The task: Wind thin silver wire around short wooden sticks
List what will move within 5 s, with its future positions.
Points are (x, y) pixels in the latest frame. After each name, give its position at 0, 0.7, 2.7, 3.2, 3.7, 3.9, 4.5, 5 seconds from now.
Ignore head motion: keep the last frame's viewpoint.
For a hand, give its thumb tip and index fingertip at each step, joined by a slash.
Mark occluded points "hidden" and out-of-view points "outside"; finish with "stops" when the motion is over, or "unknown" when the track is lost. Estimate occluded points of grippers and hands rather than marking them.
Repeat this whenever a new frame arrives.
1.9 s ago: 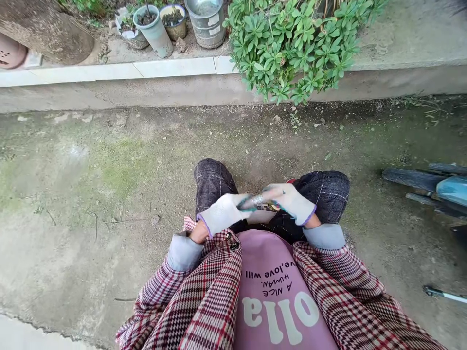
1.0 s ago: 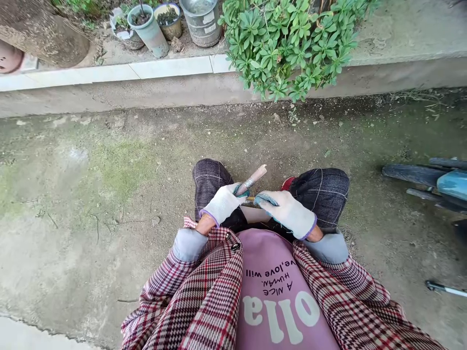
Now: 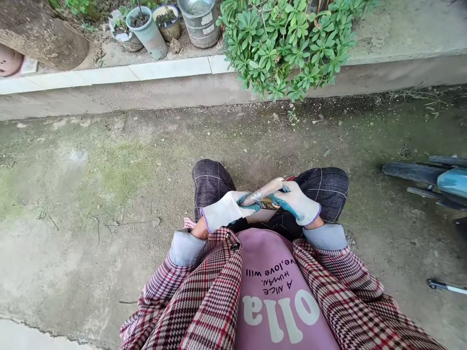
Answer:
short wooden stick wound with wire: (241, 181) (245, 187) hidden hidden hidden (128, 171) (200, 193) (214, 187)
thin silver wire: hidden hidden (150, 185) (160, 190) (191, 163) (217, 154) (268, 185) (262, 191)
right hand: (268, 192)/(267, 195) (263, 187)/(261, 184) (279, 181)/(279, 182) (286, 178)/(285, 179) (280, 189)/(276, 189) (277, 197)/(266, 196) (301, 181)/(297, 170) (274, 200)/(267, 187)

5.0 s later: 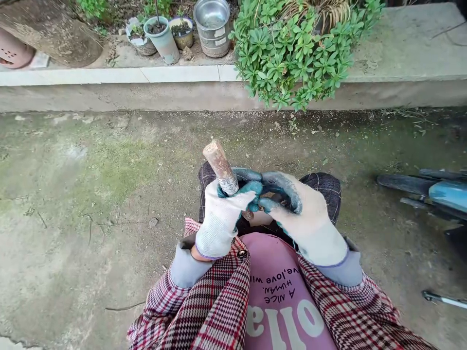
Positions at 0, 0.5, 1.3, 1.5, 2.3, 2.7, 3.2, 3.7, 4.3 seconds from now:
short wooden stick wound with wire: (228, 182) (240, 190) (240, 205) (242, 211) (255, 215) (259, 215) (241, 212) (244, 207) (234, 210)
thin silver wire: (276, 186) (270, 192) (270, 194) (271, 199) (270, 185) (269, 183) (274, 192) (263, 189) (262, 196)
left hand: (260, 187)/(254, 180) (257, 189)/(253, 186) (263, 195)/(257, 189) (266, 200)/(263, 204) (263, 210)/(265, 201) (262, 212)/(267, 199) (264, 204)/(258, 209) (253, 206)/(252, 197) (258, 198)/(245, 208)
right hand: (287, 196)/(280, 184) (283, 197)/(276, 192) (278, 196)/(275, 194) (278, 200)/(273, 198) (271, 199)/(271, 198) (273, 204)/(270, 197) (285, 185)/(284, 181) (276, 196)/(272, 199) (271, 199)/(265, 193)

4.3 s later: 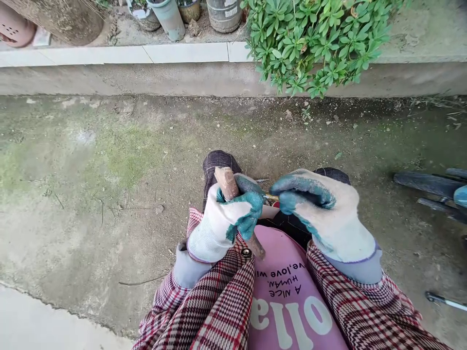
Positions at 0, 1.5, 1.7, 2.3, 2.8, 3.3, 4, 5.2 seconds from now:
short wooden stick wound with wire: (238, 209) (247, 212) (245, 213) (239, 199) (233, 199) (235, 200) (237, 219) (235, 209)
thin silver wire: (269, 194) (275, 199) (277, 203) (268, 194) (264, 191) (266, 196) (265, 202) (259, 194)
left hand: (265, 199)/(249, 207) (277, 207)/(269, 198) (274, 215)/(270, 209) (271, 211)/(265, 207) (260, 198)/(258, 194) (260, 199)/(264, 192) (257, 203)/(251, 209) (257, 198)/(252, 200)
right hand: (278, 198)/(272, 192) (281, 198)/(277, 199) (283, 201)/(278, 200) (276, 199)/(269, 200) (268, 200)/(262, 191) (272, 200)/(266, 199) (271, 203)/(266, 203) (271, 200)/(262, 200)

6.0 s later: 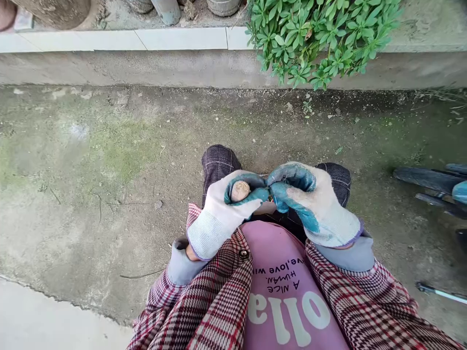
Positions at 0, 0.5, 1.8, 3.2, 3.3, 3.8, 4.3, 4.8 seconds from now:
short wooden stick wound with wire: (240, 192) (239, 193) (232, 216) (233, 205) (235, 208) (233, 207) (233, 210) (241, 208)
thin silver wire: (268, 189) (268, 191) (263, 186) (260, 187) (260, 187) (257, 183) (269, 176) (279, 197)
left hand: (265, 195)/(264, 188) (263, 196)/(264, 191) (256, 190)/(248, 195) (254, 194)/(255, 193) (254, 193)/(253, 192) (254, 192)/(250, 192) (253, 191)/(250, 190) (250, 219)/(257, 220)
right hand: (271, 186)/(270, 182) (269, 193)/(268, 188) (287, 171)/(282, 168) (267, 192)/(259, 189) (270, 192)/(259, 186) (267, 192)/(260, 192) (290, 165)/(282, 166) (317, 146)/(335, 170)

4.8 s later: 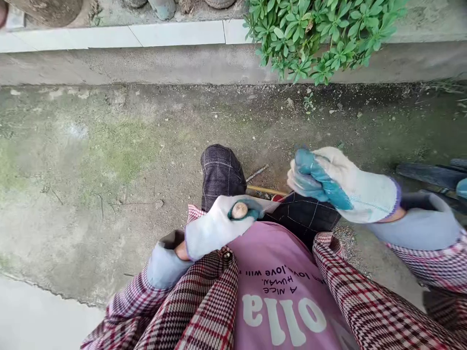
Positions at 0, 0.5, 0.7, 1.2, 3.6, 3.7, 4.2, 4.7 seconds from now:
short wooden stick wound with wire: (239, 211) (231, 214) (233, 211) (228, 199) (243, 201) (236, 198) (245, 200) (248, 204)
thin silver wire: (277, 199) (260, 184) (258, 186) (274, 186) hidden hidden (285, 154) (289, 170)
left hand: (248, 222)/(256, 222) (251, 195)/(249, 194) (255, 197)/(251, 198) (243, 179)/(240, 178) (269, 198)/(269, 198) (252, 182)/(247, 189) (258, 183)/(254, 182) (266, 191)/(265, 191)
right hand: (316, 148)/(335, 171) (261, 189)/(255, 179) (259, 193)/(253, 189) (309, 144)/(304, 155) (256, 189)/(254, 193) (259, 192)/(255, 193) (277, 175)/(266, 176) (286, 171)/(281, 165)

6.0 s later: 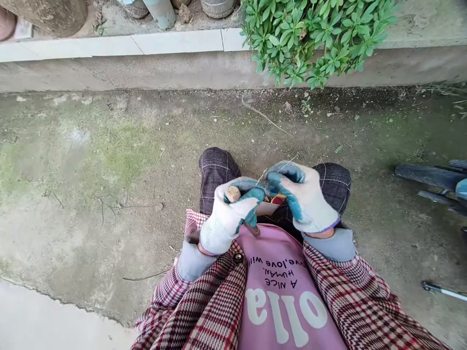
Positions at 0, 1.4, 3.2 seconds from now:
short wooden stick wound with wire: (242, 209) (238, 216) (248, 218)
thin silver wire: (271, 171) (206, 162) hidden
left hand: (261, 197)/(259, 194) (235, 173)/(217, 192) (262, 176)/(239, 194)
right hand: (270, 175)/(271, 178) (334, 121)/(347, 123) (362, 150)/(362, 161)

